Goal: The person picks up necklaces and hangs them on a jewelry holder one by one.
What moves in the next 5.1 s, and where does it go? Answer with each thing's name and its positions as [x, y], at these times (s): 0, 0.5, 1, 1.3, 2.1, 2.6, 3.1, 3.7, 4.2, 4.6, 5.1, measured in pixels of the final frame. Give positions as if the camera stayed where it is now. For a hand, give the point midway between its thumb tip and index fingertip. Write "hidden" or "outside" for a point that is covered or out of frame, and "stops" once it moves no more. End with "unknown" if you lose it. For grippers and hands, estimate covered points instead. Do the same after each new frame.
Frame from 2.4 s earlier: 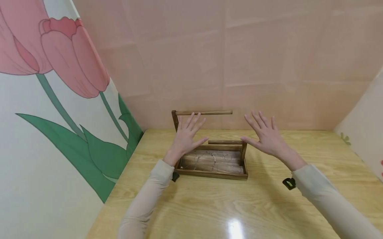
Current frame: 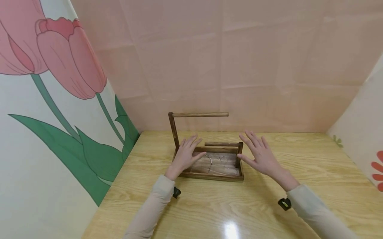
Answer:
left hand: [210, 146] [212, 150] [214, 153] [214, 156] [217, 159] [217, 160] [219, 162] [221, 164] stops
right hand: [247, 146] [246, 149] [245, 149] [246, 150] [247, 154] [248, 156] [248, 161] [245, 168] [242, 171] [242, 173] [240, 176]

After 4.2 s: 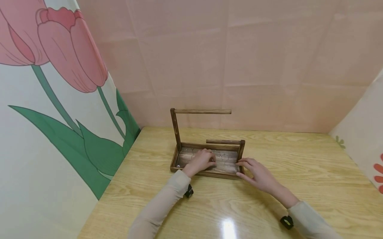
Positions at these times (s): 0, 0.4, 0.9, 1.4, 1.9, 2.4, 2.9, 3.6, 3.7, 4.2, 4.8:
left hand: [224, 164] [224, 165] [224, 164] [223, 163] [222, 164] [222, 164] [224, 161] [226, 157] [226, 157] [227, 156] [229, 156]

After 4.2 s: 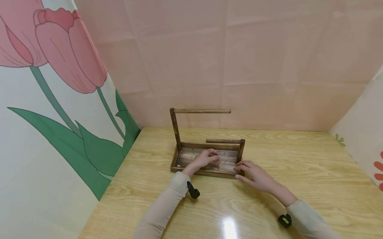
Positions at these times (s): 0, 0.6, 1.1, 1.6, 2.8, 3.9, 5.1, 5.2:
thin chain necklace: [219, 159] [219, 158] [218, 158] [216, 156] [212, 155] [208, 154] stops
left hand: [227, 156] [229, 155] [227, 152] [223, 150] [217, 145] [213, 140] [211, 136] [211, 136]

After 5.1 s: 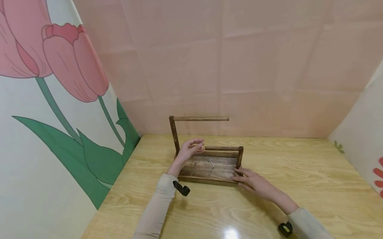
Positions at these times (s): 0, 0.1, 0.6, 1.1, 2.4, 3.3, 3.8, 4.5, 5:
thin chain necklace: [205, 158] [205, 158] [204, 157] [204, 156] [206, 154] [209, 152] [211, 150] [213, 148] [215, 146]
left hand: [209, 143] [209, 143] [208, 142] [209, 140] [212, 133] [214, 130] [216, 128] [220, 126] [223, 125]

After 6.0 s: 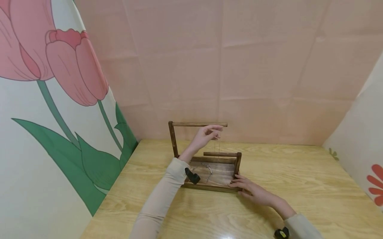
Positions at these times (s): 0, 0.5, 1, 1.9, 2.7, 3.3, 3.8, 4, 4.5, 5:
thin chain necklace: [218, 151] [220, 152] [222, 152] [225, 149] [225, 147] [223, 147] [219, 146] [218, 146] [216, 146] [213, 146]
left hand: [228, 130] [230, 130] [233, 130] [234, 126] [234, 124] [233, 122] [230, 122] [228, 122] [225, 123] [221, 123]

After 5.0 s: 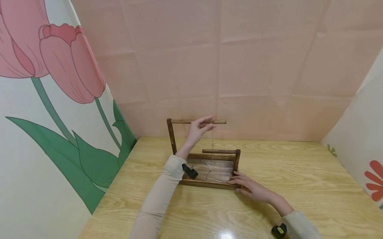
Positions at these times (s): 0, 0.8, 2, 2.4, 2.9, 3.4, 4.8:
thin chain necklace: [212, 143] [207, 145] [202, 143] [199, 144] [198, 144] [196, 144] [188, 145]
left hand: [220, 121] [214, 122] [208, 120] [205, 121] [203, 121] [200, 121] [192, 121]

